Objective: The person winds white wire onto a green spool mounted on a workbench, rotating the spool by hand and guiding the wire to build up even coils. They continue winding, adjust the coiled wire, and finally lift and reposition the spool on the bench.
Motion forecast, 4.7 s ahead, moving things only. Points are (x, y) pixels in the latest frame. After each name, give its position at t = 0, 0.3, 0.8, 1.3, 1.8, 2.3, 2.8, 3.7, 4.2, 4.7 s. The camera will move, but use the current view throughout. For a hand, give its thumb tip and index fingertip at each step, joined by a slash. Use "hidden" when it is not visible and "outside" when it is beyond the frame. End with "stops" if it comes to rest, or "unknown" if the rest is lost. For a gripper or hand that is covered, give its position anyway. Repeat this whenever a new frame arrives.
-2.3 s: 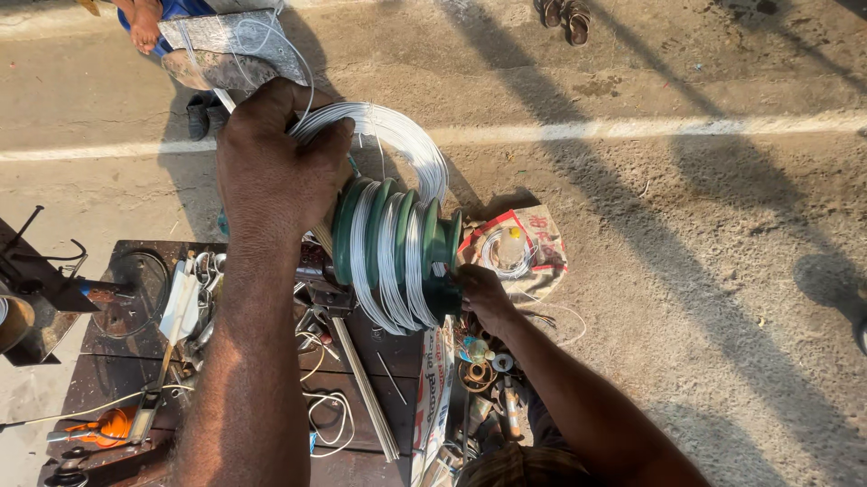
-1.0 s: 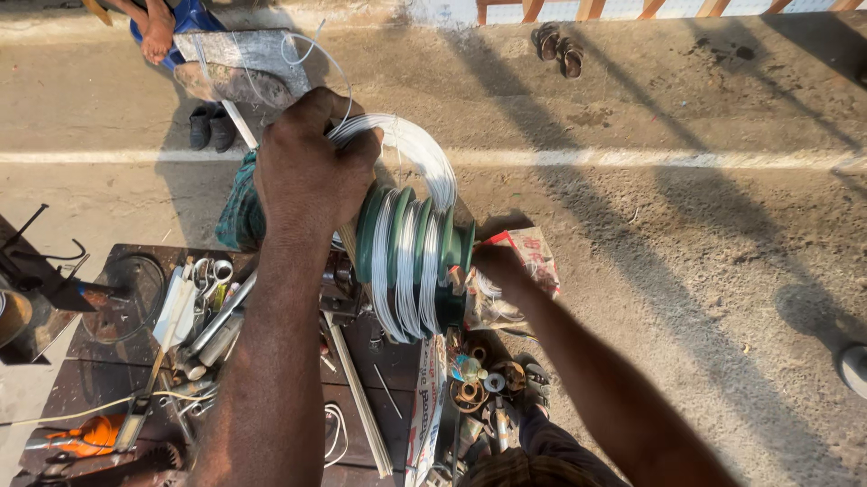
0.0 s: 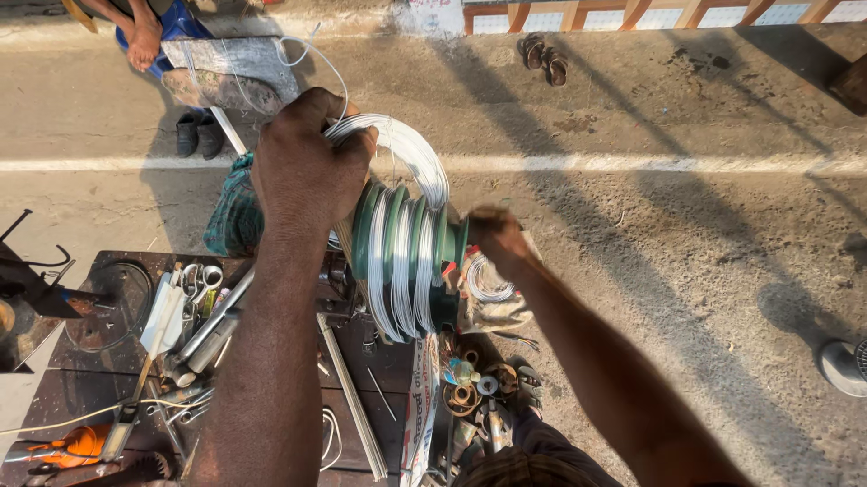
green stepped spool with white wire coils: (405, 254) (403, 255) (402, 254) (404, 257) (399, 255) (406, 257) (400, 255) (393, 261) (385, 261) (390, 268)
loose strand of white wire: hidden hidden (528, 116) hidden hidden hidden hidden (475, 225) (470, 233) (486, 231)
left hand: (369, 133)/(342, 111) (366, 131)/(344, 114) (366, 131)/(343, 116) (366, 131)/(342, 113) (366, 131)/(342, 117) (369, 132)/(345, 114) (366, 130)/(345, 111) (344, 220)/(312, 177) (333, 238)/(286, 193) (329, 291)/(275, 216)
right hand: (450, 222)/(459, 233) (434, 339)/(447, 354) (438, 225)/(462, 221) (436, 335)/(443, 346) (432, 265)/(460, 255) (449, 290)/(453, 303) (430, 354)/(439, 355) (444, 258)/(455, 267) (436, 269)/(439, 277) (452, 270)/(464, 272)

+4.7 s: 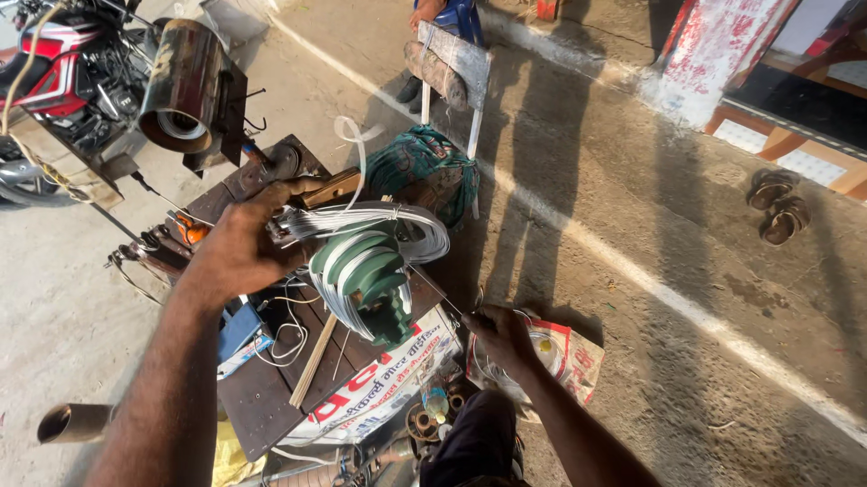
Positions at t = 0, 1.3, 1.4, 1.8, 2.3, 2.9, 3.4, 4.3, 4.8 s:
green stepped spool with white wire coils: (366, 273) (329, 308) (337, 304) (342, 290) (326, 294) (335, 295) (366, 375) (369, 366) (365, 357)
loose strand of white wire: (522, 313) (507, 291) (505, 289) (485, 303) (483, 300) (467, 309) (476, 318) (467, 305) (474, 317)
left hand: (312, 255)/(313, 185) (395, 321)/(359, 312) (405, 313)/(373, 306) (409, 295)/(395, 297) (382, 291)/(376, 300) (395, 305)/(387, 308) (421, 365)/(413, 365) (417, 356)/(411, 362) (413, 352)/(405, 354)
right hand: (466, 318)/(476, 328) (495, 330)/(503, 331) (497, 327)/(506, 328) (489, 331)/(499, 330) (497, 325)/(487, 318) (484, 338)/(485, 331) (407, 254)/(408, 248) unknown

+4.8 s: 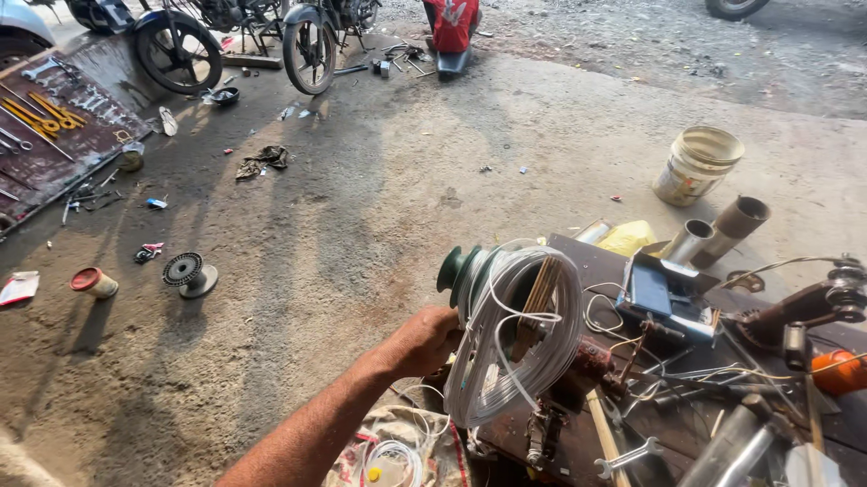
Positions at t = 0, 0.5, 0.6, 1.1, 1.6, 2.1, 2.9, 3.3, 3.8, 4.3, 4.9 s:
green stepped spool with white wire coils: (499, 308) (493, 308) (495, 312) (523, 310) (561, 310) (563, 315) (493, 293) (479, 296) (531, 324) (555, 332) (552, 340)
large metal scissors: hidden outside outside outside (393, 437) (407, 417) outside outside (615, 456) stops
loose strand of white wire: (423, 403) (409, 425) (405, 407) (419, 409) (408, 420) (410, 405) hidden hidden (409, 383) stops
left hand: (461, 336)/(468, 332) (458, 334)/(461, 333) (457, 337)/(461, 332) (485, 350)/(477, 345) (509, 348)/(504, 343) (513, 353)/(509, 347) (461, 339)/(466, 342) (450, 337)/(462, 334) (481, 363)/(492, 361) (485, 368)/(496, 360) (480, 366)/(506, 365)

